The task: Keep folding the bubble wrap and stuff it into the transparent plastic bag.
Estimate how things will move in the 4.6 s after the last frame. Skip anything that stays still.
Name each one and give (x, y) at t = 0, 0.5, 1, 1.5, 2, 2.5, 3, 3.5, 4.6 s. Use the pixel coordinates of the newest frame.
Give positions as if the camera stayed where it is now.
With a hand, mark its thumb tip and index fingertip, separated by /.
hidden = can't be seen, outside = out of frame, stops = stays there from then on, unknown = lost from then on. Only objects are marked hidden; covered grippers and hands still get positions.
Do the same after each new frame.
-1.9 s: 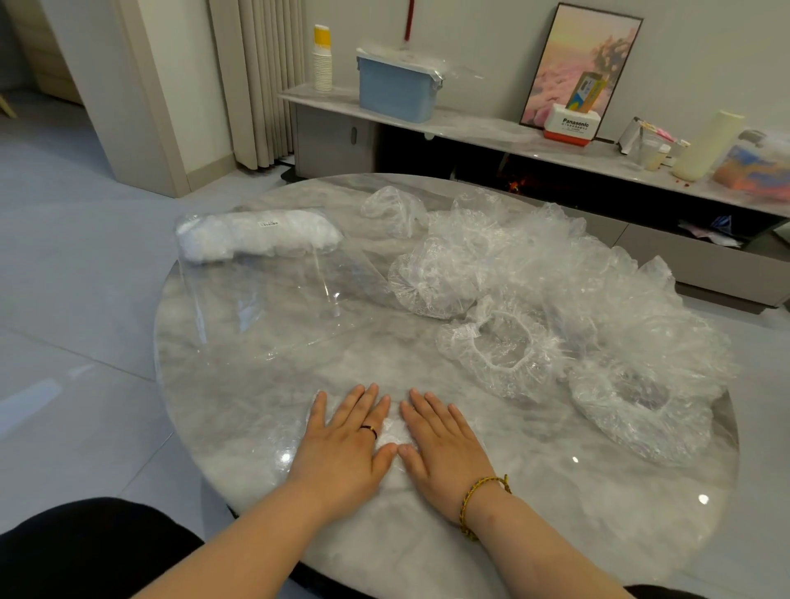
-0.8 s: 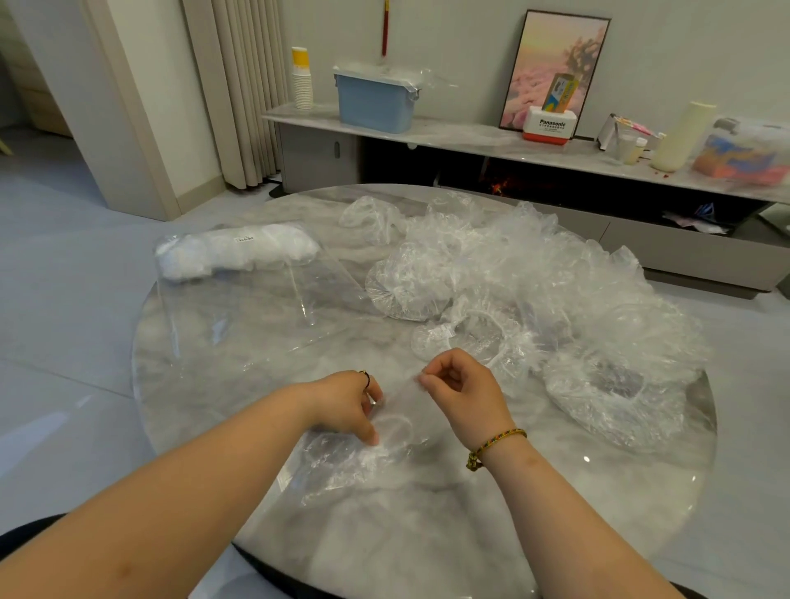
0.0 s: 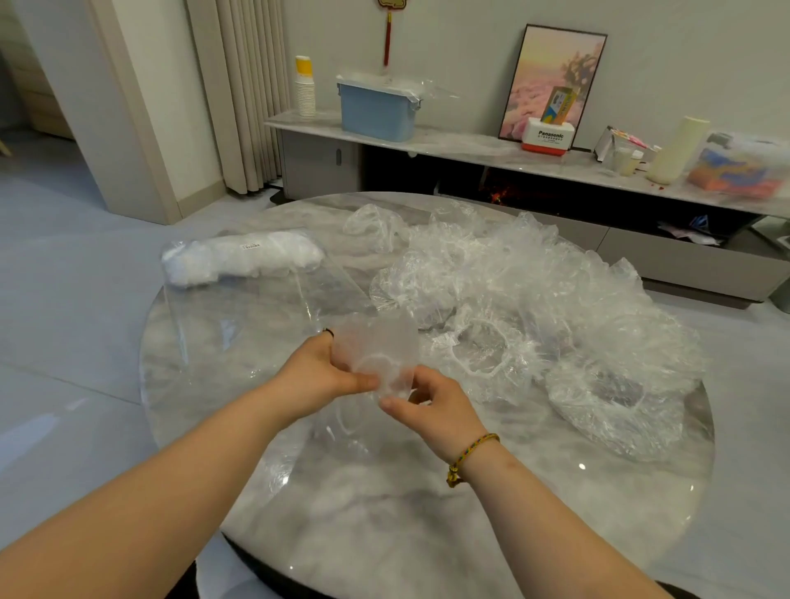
clear elastic-rimmed plastic wrap: (370, 377) (349, 486) (344, 440) (362, 454) (368, 435) (351, 432) (355, 436) (352, 421) (370, 440)
left hand: (381, 381)/(384, 354) (339, 486)/(351, 481) (328, 448)/(307, 475) (366, 431)/(384, 372) (353, 436)/(369, 375) (349, 420)/(305, 372) (343, 430)/(326, 421) (332, 430)/(337, 417) (325, 355)/(326, 351)
right hand: (375, 396)/(385, 387) (371, 465)/(373, 475) (352, 429)/(376, 478) (372, 424)/(366, 447) (366, 425)/(380, 413) (382, 424)/(380, 425) (384, 428)/(381, 437) (339, 440)/(375, 346) (370, 414)/(395, 422)

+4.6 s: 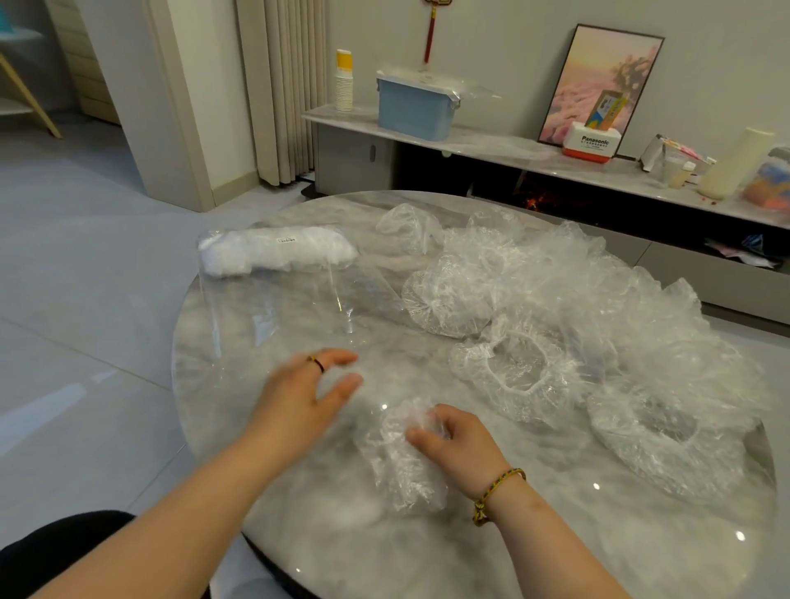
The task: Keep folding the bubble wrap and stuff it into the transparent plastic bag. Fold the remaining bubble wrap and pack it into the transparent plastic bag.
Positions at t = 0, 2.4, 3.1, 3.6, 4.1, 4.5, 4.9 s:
clear elastic-rimmed plastic wrap: (402, 455) (301, 282) (319, 289) (302, 293) (289, 264) (285, 256) (292, 257)
transparent plastic bag with label: (288, 303) (296, 342) (297, 342) (289, 381) (306, 381) (305, 379) (305, 374)
left hand: (363, 362)/(362, 356) (268, 369)/(273, 353) (297, 245)/(295, 235) (245, 260)/(215, 272) (283, 284)/(284, 296) (306, 285)/(288, 273) (305, 288)/(303, 285)
right hand: (403, 426)/(430, 438) (343, 276)/(356, 290) (356, 322)/(361, 319) (334, 349)/(334, 346) (325, 296)/(319, 293) (320, 298)/(316, 297) unknown

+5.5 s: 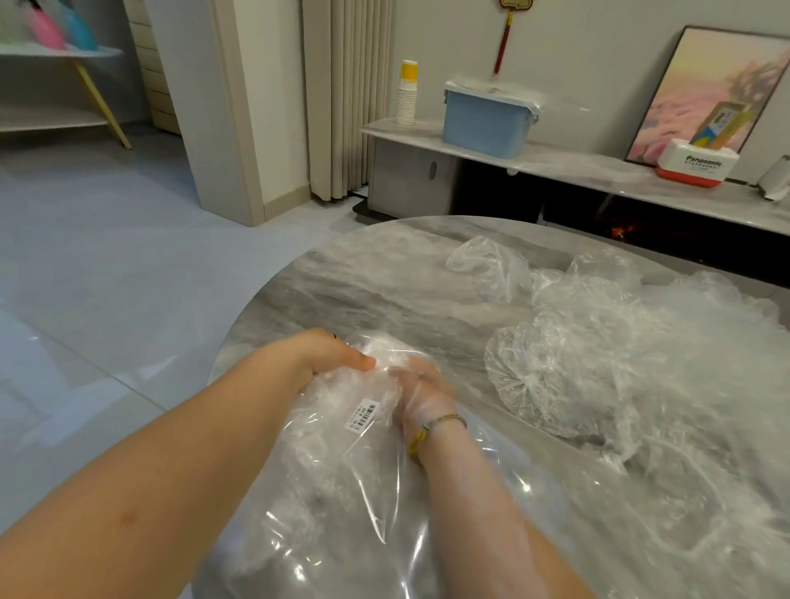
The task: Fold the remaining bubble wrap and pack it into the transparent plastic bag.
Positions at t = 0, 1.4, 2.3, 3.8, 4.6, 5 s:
clear elastic-rimmed plastic wrap: (388, 364) (457, 360) (457, 360) hidden hidden hidden
clear elastic-rimmed plastic wrap: (679, 500) (679, 500) (679, 500) outside outside outside
transparent plastic bag with label: (364, 475) (377, 416) (375, 358) (382, 374) stops
left hand: (376, 366)/(350, 361) (322, 429)/(323, 387) (284, 414)/(291, 395) outside outside (483, 545)/(481, 594)
right hand: (382, 370)/(393, 359) (395, 499)/(397, 460) (424, 494)/(418, 491) outside outside outside

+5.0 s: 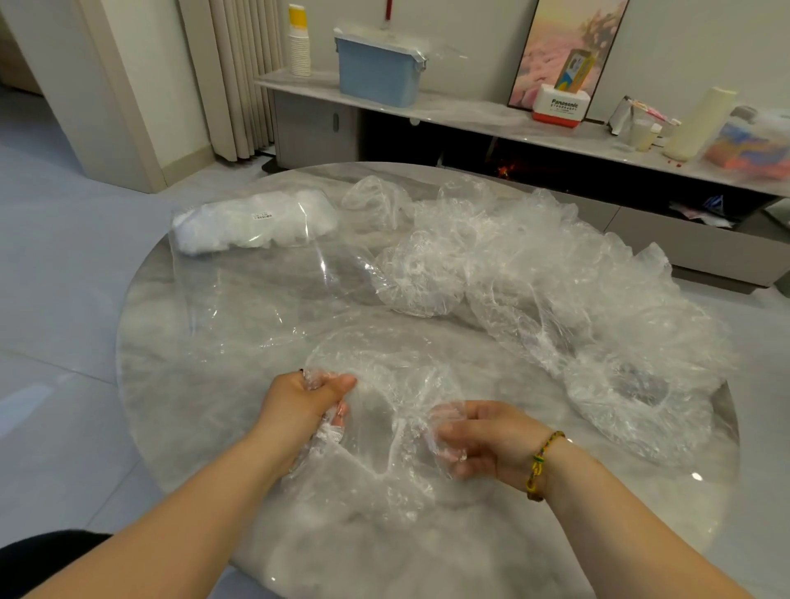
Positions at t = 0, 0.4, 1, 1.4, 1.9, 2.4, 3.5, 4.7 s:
clear elastic-rimmed plastic wrap: (377, 435) (390, 421) (411, 404) (392, 409) (399, 410) (389, 417) (379, 452) (388, 425)
left hand: (351, 375)/(345, 397) (328, 358)/(335, 392) (331, 363)/(331, 403) (329, 384)/(313, 359) (389, 465)/(380, 410) (355, 424)/(353, 462) (374, 458)/(356, 469) (329, 389)/(321, 367)
right hand: (429, 432)/(426, 423) (474, 368)/(468, 388) (490, 385)/(487, 376) (429, 412)/(439, 380) (409, 438)/(397, 435) (418, 426)/(420, 446) (399, 481)/(384, 453) (442, 418)/(441, 412)

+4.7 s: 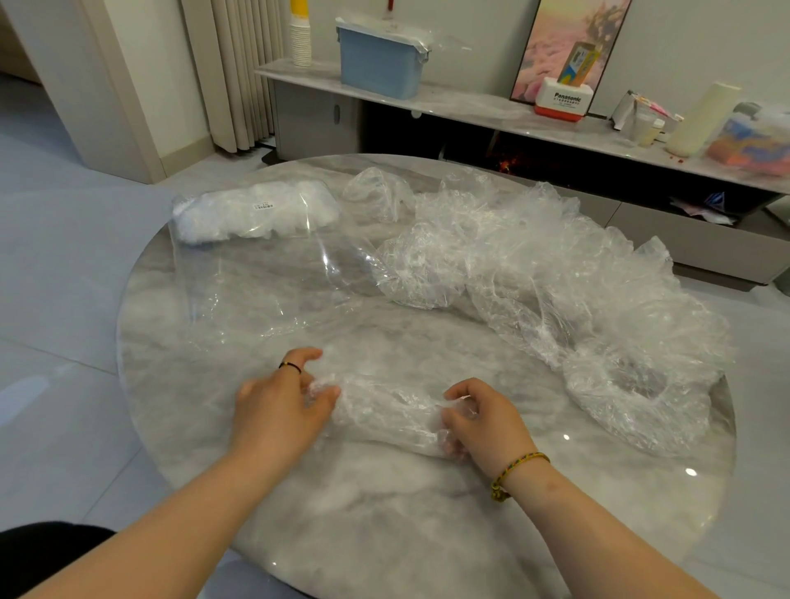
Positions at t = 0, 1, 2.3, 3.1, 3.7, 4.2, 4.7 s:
clear elastic-rimmed plastic wrap: (389, 414) (409, 416) (388, 399) (376, 456) (391, 423) (411, 415) (412, 413)
left hand: (330, 378)/(322, 356) (408, 419)/(405, 360) (391, 397)/(389, 389) (354, 486)/(374, 456) (391, 427)/(379, 408) (418, 415)/(414, 359) (424, 411)/(415, 359)
right hand: (442, 408)/(442, 402) (423, 424)/(421, 364) (385, 426)/(402, 393) (413, 479)/(399, 480) (396, 438)/(408, 451) (426, 414)/(420, 359) (430, 423)/(418, 359)

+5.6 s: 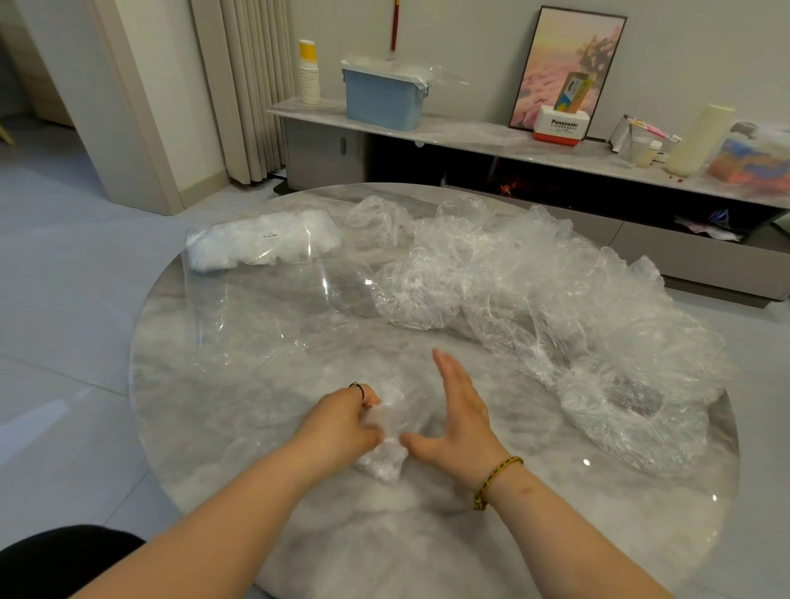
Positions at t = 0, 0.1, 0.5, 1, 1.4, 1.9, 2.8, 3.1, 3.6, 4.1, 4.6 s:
clear elastic-rimmed plastic wrap: (389, 432) (380, 450) (357, 448) (313, 412) (331, 378) (267, 372) (232, 277) (240, 274) (235, 281) stops
transparent plastic bag with label: (274, 289) (274, 289) (274, 289) (274, 289) (266, 288) (253, 295) (281, 291) (294, 291) (285, 289) stops
left hand: (383, 426)/(382, 403) (378, 437)/(389, 413) (348, 411)/(330, 370) (266, 338)/(264, 359) (241, 360)/(247, 342) (229, 360)/(193, 285) (217, 372)/(190, 283) (219, 375)/(191, 290) (222, 365)/(191, 287) (213, 327)/(209, 304) (341, 396)/(336, 420)
right hand: (389, 436)/(426, 340) (383, 459)/(393, 349) (352, 457)/(365, 440) (307, 392)/(305, 393) (322, 361)/(314, 355) (268, 342)/(261, 347) (234, 271)/(232, 272) (238, 273)/(254, 268) (237, 275)/(258, 263) (272, 325)/(265, 321) (505, 368)/(514, 332)

